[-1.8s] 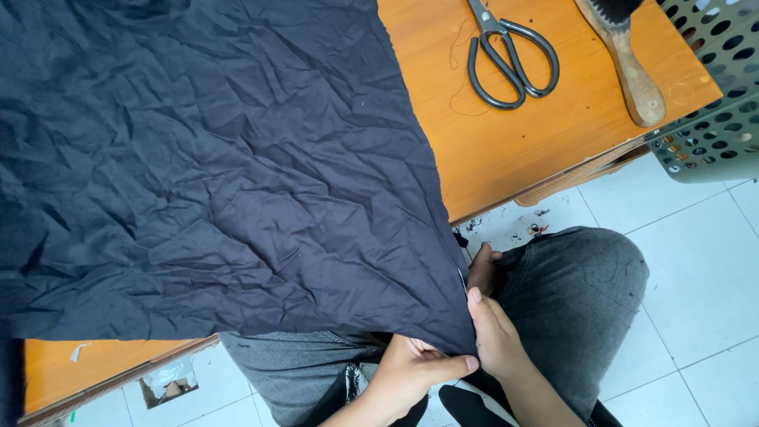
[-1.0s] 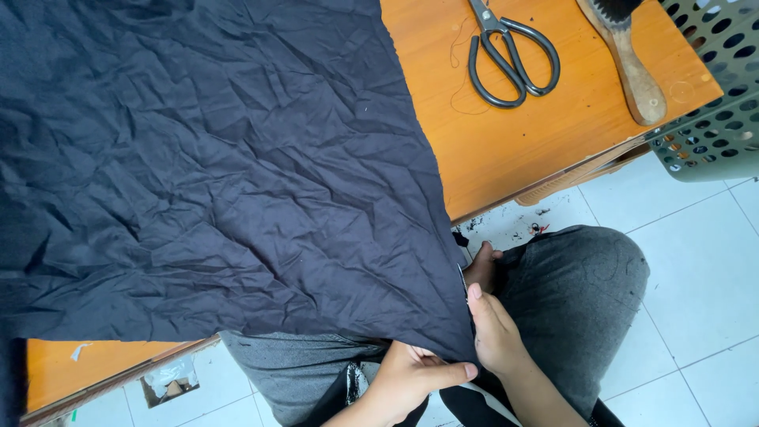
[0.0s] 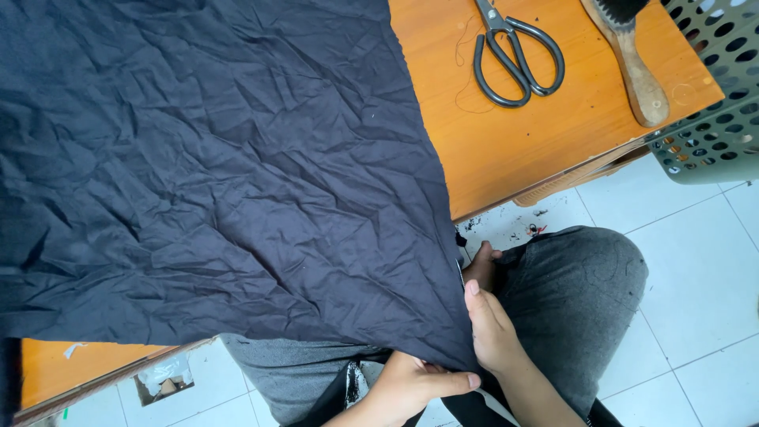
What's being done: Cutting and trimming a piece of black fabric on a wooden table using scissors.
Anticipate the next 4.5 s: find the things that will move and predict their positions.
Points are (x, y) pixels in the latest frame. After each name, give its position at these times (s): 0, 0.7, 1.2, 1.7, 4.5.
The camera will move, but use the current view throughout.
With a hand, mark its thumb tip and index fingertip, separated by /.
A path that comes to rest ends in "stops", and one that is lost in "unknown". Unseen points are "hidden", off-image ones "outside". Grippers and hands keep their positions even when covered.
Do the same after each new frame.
black wrinkled fabric: (226, 167) (226, 171) (228, 172) (229, 175) (235, 186)
small thread snips: (463, 280) (460, 278) (461, 275) (461, 273) (490, 267)
left hand: (477, 378)/(474, 324) (479, 388)/(474, 327) (480, 391)/(471, 324) (480, 396)/(464, 320) (472, 409)/(466, 351)
right hand: (473, 284)/(454, 307) (471, 281)/(446, 296) (472, 278)/(448, 287) (471, 276)/(455, 271) (508, 251)/(480, 284)

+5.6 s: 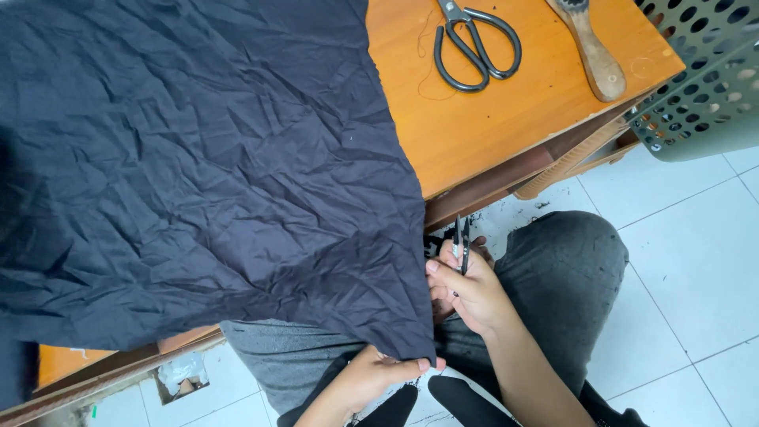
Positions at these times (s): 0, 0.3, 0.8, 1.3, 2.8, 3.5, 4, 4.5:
black wrinkled fabric: (213, 166) (211, 175) (200, 192) (164, 205) (213, 169) stops
small thread snips: (461, 249) (481, 248) (477, 264) (468, 281) (427, 288) (424, 289) stops
left hand: (429, 364)/(435, 360) (436, 378)/(445, 377) (434, 425)/(450, 422) (357, 389)/(370, 317) (402, 264)/(401, 264) (402, 266)/(403, 267) (401, 266)/(402, 271) (396, 266)/(389, 249)
right hand: (429, 265)/(455, 270) (445, 260)/(468, 271) (435, 282)/(463, 289) (412, 303)/(448, 304) (437, 272)/(424, 302) (433, 277)/(423, 306) (426, 266)/(419, 307) (429, 270)/(418, 307)

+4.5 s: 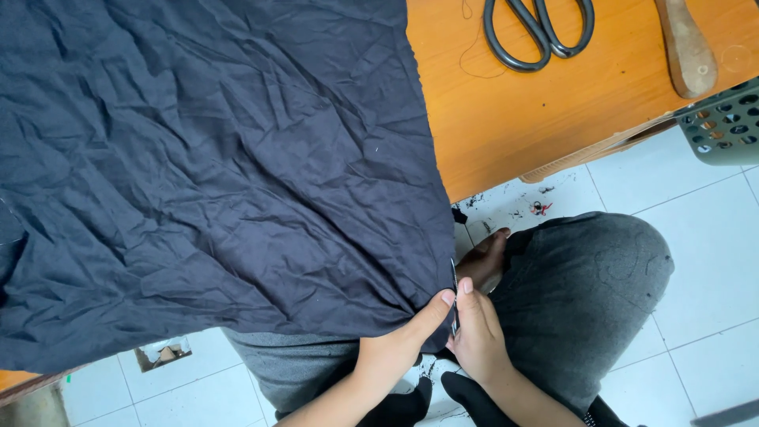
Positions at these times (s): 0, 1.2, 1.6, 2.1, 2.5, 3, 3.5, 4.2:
black wrinkled fabric: (216, 168) (213, 171) (214, 172) (210, 183) (213, 186) stops
small thread snips: (455, 299) (451, 292) (452, 287) (451, 283) stops
left hand: (446, 292)/(434, 267) (443, 301)/(434, 277) (445, 304)/(435, 276) (445, 312)/(437, 284) (448, 317)/(441, 288) (448, 323)/(435, 286) (449, 327)/(432, 285) (448, 333)/(432, 292)
right hand: (467, 282)/(452, 322) (463, 279)/(454, 328) (463, 280)/(457, 326) (461, 278)/(460, 323) (464, 280)/(460, 320) (464, 278)/(443, 314) (465, 278)/(433, 295) (465, 278)/(451, 310)

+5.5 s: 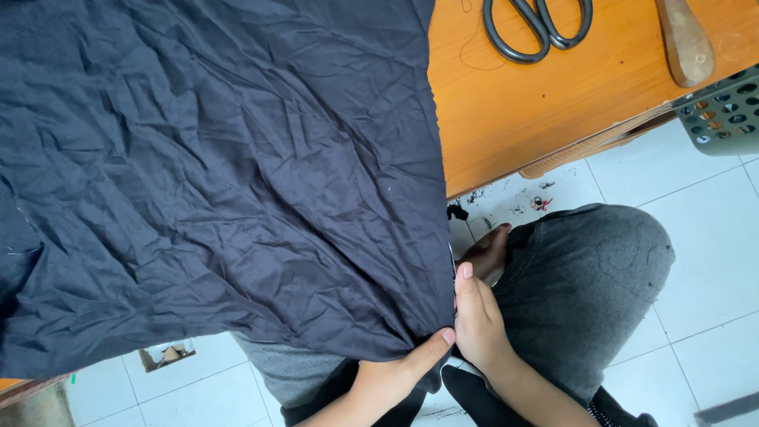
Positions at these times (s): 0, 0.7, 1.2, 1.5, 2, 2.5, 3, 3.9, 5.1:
black wrinkled fabric: (223, 183) (226, 185) (228, 188) (230, 190) stops
small thread snips: (454, 268) (455, 263) (456, 262) (455, 261) (457, 259) (457, 257) (458, 253) stops
left hand: (448, 334)/(430, 289) (450, 337)/(429, 286) (452, 343)/(431, 291) (453, 346)/(432, 293) (454, 350)/(435, 295) (456, 354)/(436, 301) (458, 356)/(441, 301) (458, 358)/(446, 304) (459, 360)/(446, 306)
right hand: (467, 270)/(457, 307) (467, 265)/(447, 292) (467, 265)/(448, 290) (467, 263)/(453, 296) (469, 261)/(449, 288) (469, 258)/(446, 285) (468, 255)/(440, 275) (469, 252)/(440, 268) (475, 249)/(445, 267)

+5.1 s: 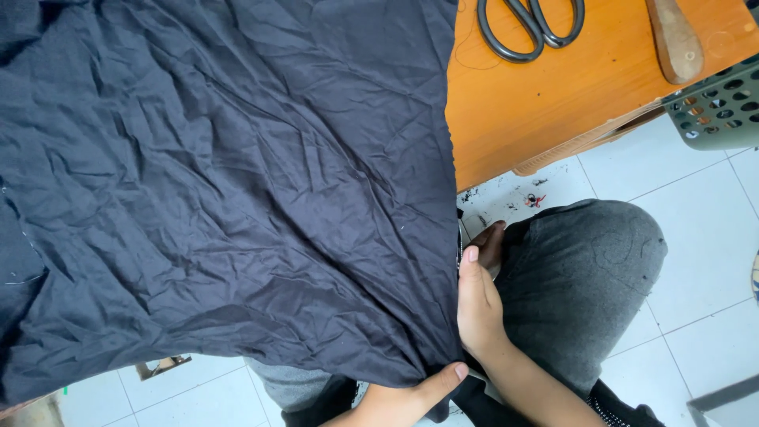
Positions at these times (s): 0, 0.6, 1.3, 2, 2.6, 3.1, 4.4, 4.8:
left hand: (461, 364)/(446, 310) (461, 363)/(448, 308) (459, 361)/(455, 314) (457, 359)/(451, 320) (458, 362)/(450, 318) (458, 363)/(455, 327) (457, 379)/(442, 322) (458, 386)/(409, 332)
right hand: (473, 252)/(443, 271) (470, 248)/(437, 263) (473, 258)/(467, 298) (473, 252)/(459, 290) (472, 249)/(479, 229) (472, 243)/(488, 227) (472, 236)/(446, 259) (469, 233)/(464, 228)

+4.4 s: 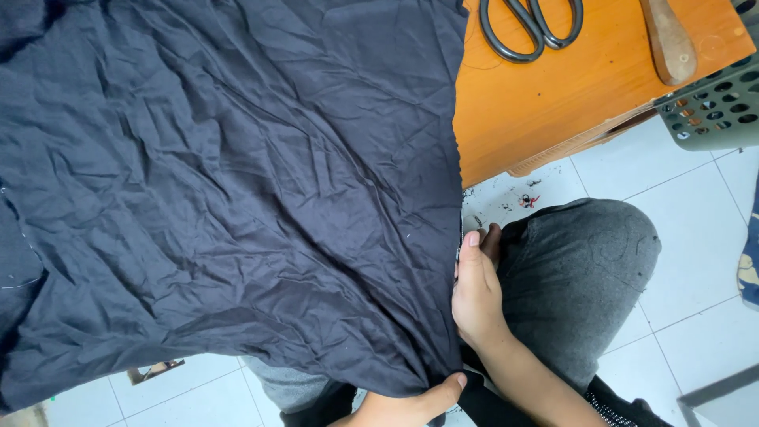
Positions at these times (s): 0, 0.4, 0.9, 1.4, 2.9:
small thread snips: (458, 253) (458, 247) (460, 250) (460, 246) (462, 231)
left hand: (463, 377)/(446, 321) (463, 384)/(412, 331) (463, 389)/(425, 335) (464, 391)/(421, 336) (462, 403)/(435, 356)
right hand: (476, 236)/(449, 259) (473, 233)/(466, 228) (473, 234)/(469, 229) (472, 232)/(448, 244) (474, 224)/(470, 222)

